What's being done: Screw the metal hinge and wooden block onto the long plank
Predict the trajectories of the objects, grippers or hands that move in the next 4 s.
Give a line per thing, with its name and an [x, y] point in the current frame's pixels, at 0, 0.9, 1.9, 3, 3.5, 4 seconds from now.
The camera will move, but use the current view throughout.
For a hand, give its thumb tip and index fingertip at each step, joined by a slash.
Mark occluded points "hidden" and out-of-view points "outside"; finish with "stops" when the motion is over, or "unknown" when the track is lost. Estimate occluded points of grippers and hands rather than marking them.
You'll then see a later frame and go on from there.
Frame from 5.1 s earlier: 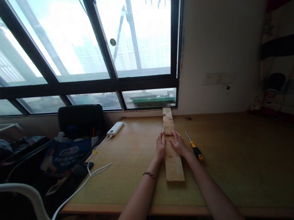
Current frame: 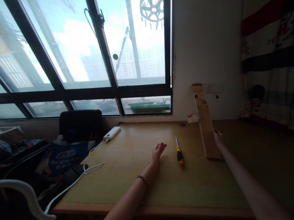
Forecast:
yellow and black screwdriver: [179, 153] [193, 149] stops
left hand: [162, 145]/[165, 144] [163, 149]/[165, 150] [150, 153]/[147, 161] [150, 158]/[147, 166] unknown

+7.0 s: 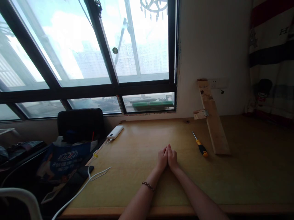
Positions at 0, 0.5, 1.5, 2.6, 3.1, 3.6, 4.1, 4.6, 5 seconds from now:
yellow and black screwdriver: [200, 145] [200, 145] [200, 145] [199, 146] [199, 157] [200, 158] [200, 159] [203, 162] [203, 162]
left hand: [169, 148]/[171, 153] [168, 148]/[170, 153] [167, 149]/[169, 154] [167, 151]/[166, 160] [167, 152]/[166, 161] [168, 152]/[167, 161] [168, 152]/[166, 161] [168, 152]/[167, 160] [178, 144]/[178, 153]
right hand: [169, 146]/[164, 153] [168, 146]/[164, 154] [167, 148]/[166, 156] [199, 149]/[200, 145] [200, 162]/[201, 156] [201, 163]/[202, 157] [199, 161]/[203, 157] [224, 144]/[227, 142] [227, 140]/[228, 140]

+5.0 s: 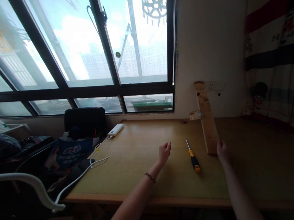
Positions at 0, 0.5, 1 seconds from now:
left hand: [170, 142]/[171, 150] [206, 136]/[208, 139] [210, 143]/[207, 139]

